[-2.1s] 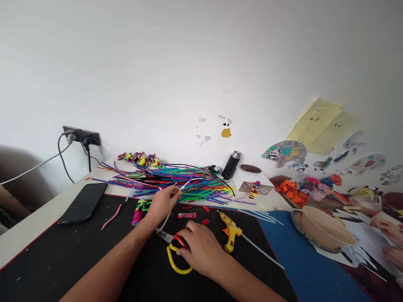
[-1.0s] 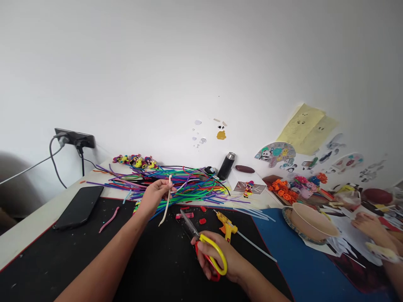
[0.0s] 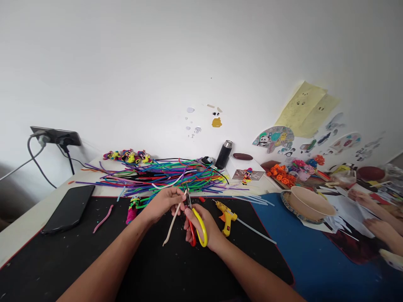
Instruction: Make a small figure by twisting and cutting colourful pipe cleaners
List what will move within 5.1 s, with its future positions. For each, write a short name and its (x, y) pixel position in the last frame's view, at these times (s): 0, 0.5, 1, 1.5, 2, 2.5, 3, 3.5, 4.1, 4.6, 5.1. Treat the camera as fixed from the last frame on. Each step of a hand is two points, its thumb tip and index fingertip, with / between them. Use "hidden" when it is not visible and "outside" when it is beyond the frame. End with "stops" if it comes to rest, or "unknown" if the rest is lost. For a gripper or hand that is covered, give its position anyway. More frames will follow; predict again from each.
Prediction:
scissors with red and yellow handles: (195, 218) (194, 216) (195, 219) (192, 223) (184, 228) (178, 242) stops
pale peach pipe cleaner: (174, 217) (176, 222) (169, 220) (168, 217) (158, 203) (155, 202) (157, 205) (158, 206) (162, 198) (171, 201) (173, 200)
left hand: (190, 197)/(184, 200) (192, 201)/(187, 204) (190, 201)/(184, 204) (188, 203)/(181, 207) (176, 183)/(171, 187) (171, 179)/(167, 184) (174, 182)/(171, 187) (176, 183)/(173, 187) (179, 184)/(175, 190) (188, 190)/(180, 199) (189, 191)/(181, 197)
right hand: (185, 207)/(184, 215) (186, 206)/(186, 215) (184, 209)/(186, 215) (182, 217)/(186, 221) (171, 232)/(180, 232) (184, 207)/(181, 209) (187, 193)/(186, 193) (184, 195)/(184, 195) (180, 193)/(180, 196) (188, 190)/(186, 194) (188, 193)/(185, 195)

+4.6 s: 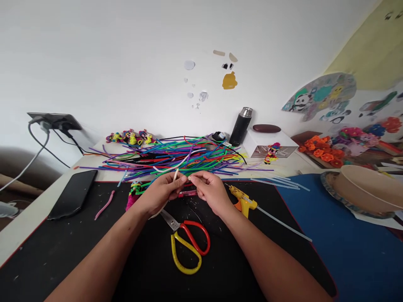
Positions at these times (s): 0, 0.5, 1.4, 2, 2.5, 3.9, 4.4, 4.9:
pale peach pipe cleaner: (169, 191) (171, 190) (172, 194) (172, 194) (171, 180) (174, 183) (181, 190) (182, 191)
tiny peach pipe cleaner snippet: (188, 177) (189, 179) (188, 178) (188, 178) (192, 178) (193, 181) (204, 184) (203, 187)
left hand: (189, 177)/(181, 187) (191, 179)/(183, 185) (191, 178)/(181, 187) (191, 178)/(180, 191) (192, 181)/(189, 177) (191, 183)/(192, 177) (187, 191)/(186, 191) (190, 189)/(189, 189)
right hand: (190, 177)/(190, 180) (191, 180)/(188, 182) (188, 181)/(187, 180) (189, 181)/(190, 183) (194, 176)/(192, 181) (193, 182)/(192, 184) (204, 184)/(204, 187) (206, 190)/(203, 191)

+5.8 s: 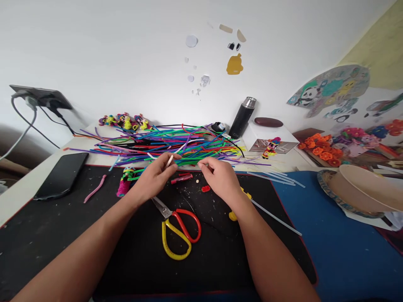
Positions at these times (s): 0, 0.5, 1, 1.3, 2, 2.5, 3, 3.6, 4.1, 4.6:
scissors with red and yellow handles: (173, 221) (173, 221) (173, 221) (173, 221) (168, 224) (164, 224) (162, 224) (180, 187) (183, 169) (185, 156)
pale peach pipe cleaner: (168, 164) (177, 167) (181, 175) (171, 162) (171, 159) (161, 151) (157, 149) (153, 145) (162, 179) (168, 158)
left hand: (178, 165)/(182, 161) (185, 171)/(189, 162) (188, 177)/(193, 171) (177, 162)/(173, 169) (173, 160)/(171, 162) (164, 151)/(163, 156) (159, 149)/(160, 155) (156, 145)/(155, 153) (180, 155)/(173, 166) (185, 143)/(179, 149)
right hand: (201, 164)/(198, 167) (190, 166)/(188, 170) (188, 169)/(187, 174) (182, 176)/(182, 181) (166, 235)/(171, 218) (160, 231)/(166, 214) (167, 232)/(164, 218) (181, 180)/(185, 180) (188, 163)/(186, 167) (187, 155)/(182, 165)

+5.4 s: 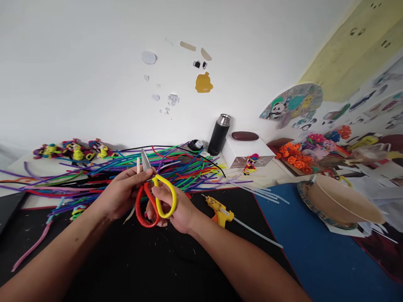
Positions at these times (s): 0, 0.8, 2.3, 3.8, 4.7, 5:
scissors with red and yellow handles: (153, 186) (165, 221) (165, 225) (164, 228) stops
pale peach pipe cleaner: (138, 186) (110, 202) (115, 182) (116, 183) (119, 183) (121, 182)
left hand: (155, 173)/(152, 176) (127, 175)/(136, 175) (130, 182)/(126, 187) (130, 180)/(127, 188) stops
right hand: (154, 188)/(152, 195) (164, 217)/(156, 217) (149, 221)/(148, 225) (141, 231)/(146, 229) (142, 228)/(149, 230) (139, 234)/(148, 230)

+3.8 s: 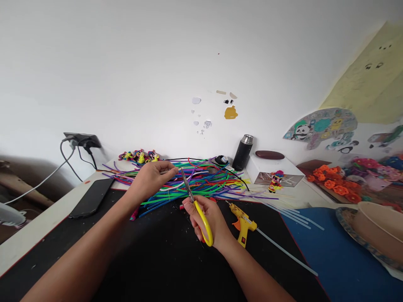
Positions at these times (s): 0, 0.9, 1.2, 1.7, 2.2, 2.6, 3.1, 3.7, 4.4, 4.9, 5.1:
scissors with red and yellow handles: (196, 207) (197, 207) (197, 207) (198, 208) (184, 220) (198, 205) (184, 222) (195, 208) (187, 216) (192, 211) (193, 209)
pale peach pipe cleaner: (171, 170) (172, 171) (173, 171) (174, 173) (159, 181) (176, 174) (163, 185) (173, 174) (163, 177) (169, 176) (170, 174)
left hand: (179, 169)/(174, 176) (180, 171)/(174, 178) (180, 170)/(173, 178) (176, 173)/(173, 175) (168, 177)/(161, 182) (180, 175)/(178, 181) (171, 181)/(169, 188) (178, 175)/(173, 181) (174, 176)/(171, 182) (177, 174)/(169, 180) (180, 173)/(173, 180)
right hand: (184, 201)/(183, 208) (184, 199)/(185, 210) (183, 201)/(185, 208) (182, 202)/(186, 208) (168, 228)/(171, 225) (187, 198)/(184, 205) (171, 229)/(174, 221) (180, 205)/(181, 208) (171, 220)/(175, 216) (178, 209)/(177, 211) (181, 206)/(179, 209)

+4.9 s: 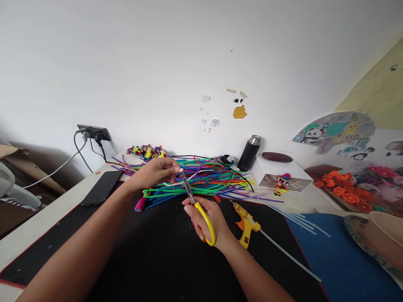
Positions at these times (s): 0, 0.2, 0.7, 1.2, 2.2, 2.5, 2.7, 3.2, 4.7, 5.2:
scissors with red and yellow handles: (197, 207) (199, 205) (196, 207) (192, 212) (191, 213) (203, 203) (200, 204) (189, 215) (191, 212) (196, 209)
pale peach pipe cleaner: (176, 172) (177, 171) (175, 171) (174, 175) (172, 177) (181, 169) (178, 168) (169, 177) (170, 174) (173, 173)
left hand: (184, 171)/(176, 176) (187, 170)/(180, 176) (175, 164)/(177, 169) (179, 174)/(176, 179) (189, 177)/(184, 182) (184, 170)/(178, 174) (181, 169)/(178, 173) (176, 175)/(175, 182) (181, 174)/(177, 179) (180, 172)/(174, 179)
right hand: (184, 205)/(182, 207) (188, 202)/(184, 205) (183, 206)/(182, 209) (176, 214)/(179, 211) (178, 213)/(176, 212) (193, 199)/(188, 201) (189, 202)/(186, 204) (173, 222)/(176, 214) (177, 216)/(178, 213) (185, 209)/(178, 209)

